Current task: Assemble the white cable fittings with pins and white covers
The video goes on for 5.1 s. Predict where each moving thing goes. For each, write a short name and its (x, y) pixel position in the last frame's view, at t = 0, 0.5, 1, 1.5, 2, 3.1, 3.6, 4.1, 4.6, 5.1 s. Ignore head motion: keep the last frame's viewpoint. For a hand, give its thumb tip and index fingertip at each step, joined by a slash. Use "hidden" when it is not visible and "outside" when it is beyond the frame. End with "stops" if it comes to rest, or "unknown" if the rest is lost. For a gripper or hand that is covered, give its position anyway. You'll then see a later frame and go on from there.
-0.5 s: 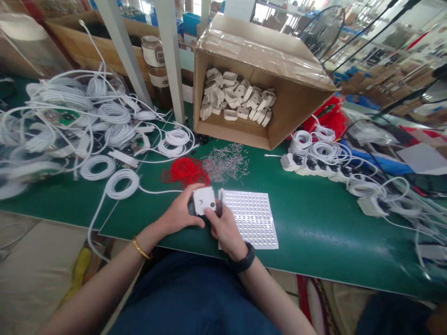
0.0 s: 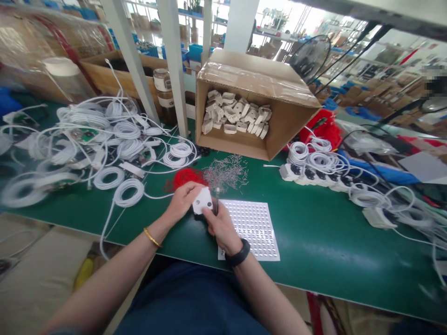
white fitting base with circuit board and coiled cable: (200, 205) (200, 210) (202, 218) (208, 212) (205, 211) (204, 212) (203, 207) (207, 214) (210, 214) (201, 211)
white plastic cover: (203, 200) (205, 205) (210, 213) (224, 195) (224, 195) (224, 195) (224, 195) (220, 201) (217, 207) (208, 206)
dark metal tweezers: hidden (219, 206) (211, 218) (250, 213) (237, 222) (234, 221) (245, 188) (239, 195) (232, 201) (224, 209)
left hand: (202, 187)/(205, 190) (205, 218)/(201, 194) (207, 225)/(209, 204) (210, 222)/(208, 201) (210, 220)/(204, 198) (210, 221)/(205, 201) (207, 218)/(198, 194) (212, 220)/(210, 199) (213, 221)/(215, 200) (207, 221)/(200, 192)

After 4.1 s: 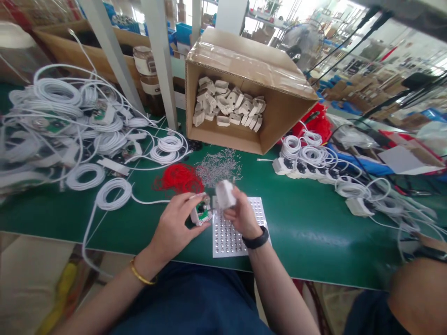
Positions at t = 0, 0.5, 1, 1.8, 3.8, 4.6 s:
white plastic cover: (215, 201) (212, 208) (202, 207) (195, 209) (203, 217) (197, 220)
dark metal tweezers: (234, 192) (227, 199) (219, 208) (217, 209) (233, 193) (210, 211)
left hand: (206, 220)/(204, 198) (207, 220)/(209, 199) (201, 222)/(192, 191) (194, 199)/(196, 198) unknown

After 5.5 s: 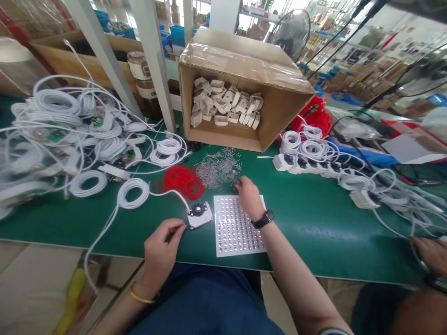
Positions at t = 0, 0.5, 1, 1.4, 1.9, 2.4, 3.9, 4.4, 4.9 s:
white fitting base with circuit board and coiled cable: (200, 215) (200, 213) (199, 214) (198, 215) (196, 226) (279, 169) hidden hidden hidden
white plastic cover: (201, 221) (200, 220) (199, 220) (199, 221) (197, 234) (274, 173) hidden hidden hidden
white fitting base with circuit board and coiled cable: (115, 172) (115, 172) (115, 172) (115, 172) (115, 172) hidden (108, 168) hidden (75, 214)
dark metal tweezers: (237, 181) (222, 211) (207, 224) (215, 230) hidden hidden hidden hidden (204, 243)
left hand: (183, 225)/(182, 219) (192, 230)/(193, 232) (192, 228)/(186, 232) (174, 216)/(163, 210) unknown
right hand: (237, 188)/(234, 188) (216, 214)/(214, 214) (217, 224)/(209, 223) (217, 228)/(209, 219) (198, 236)/(199, 211) (275, 177)/(288, 158) unknown

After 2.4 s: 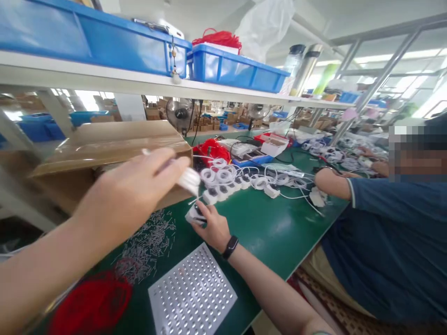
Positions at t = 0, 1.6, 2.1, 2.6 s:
left hand: (168, 176)/(182, 163) outside unknown

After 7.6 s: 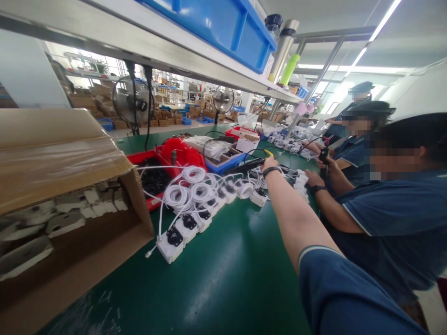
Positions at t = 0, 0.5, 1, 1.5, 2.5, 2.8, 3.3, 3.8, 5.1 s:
dark metal tweezers: hidden hidden hidden hidden hidden outside hidden hidden (218, 285)

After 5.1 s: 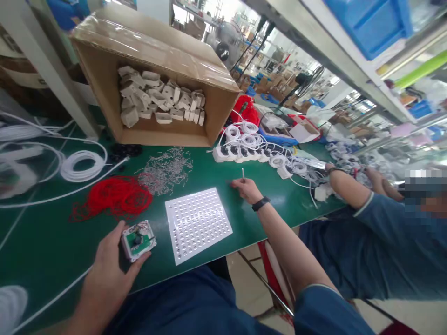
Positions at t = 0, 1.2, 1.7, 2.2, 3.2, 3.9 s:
white fitting base with circuit board and coiled cable: (138, 240) (146, 231) hidden hidden (124, 244) (125, 247)
dark metal tweezers: (243, 175) (253, 177) (253, 174) (243, 174) (129, 237) (122, 213)
thin red rubber ring: (234, 186) (249, 188) (249, 188) (249, 188) hidden hidden
left hand: (143, 246)/(126, 221) (152, 237)/(137, 219) unknown
right hand: (232, 180)/(236, 184) (245, 187)/(249, 190) (250, 183)/(254, 184) (244, 181)/(245, 182) (131, 238)/(121, 244) (123, 222)/(126, 226)

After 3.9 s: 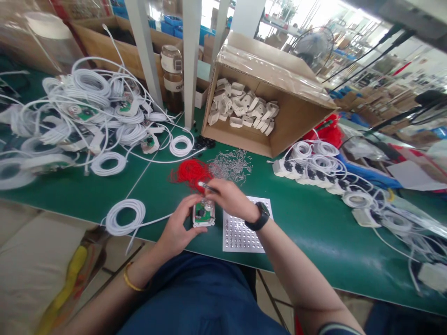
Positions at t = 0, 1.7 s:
left hand: (207, 227)/(201, 198) (198, 205)/(201, 198)

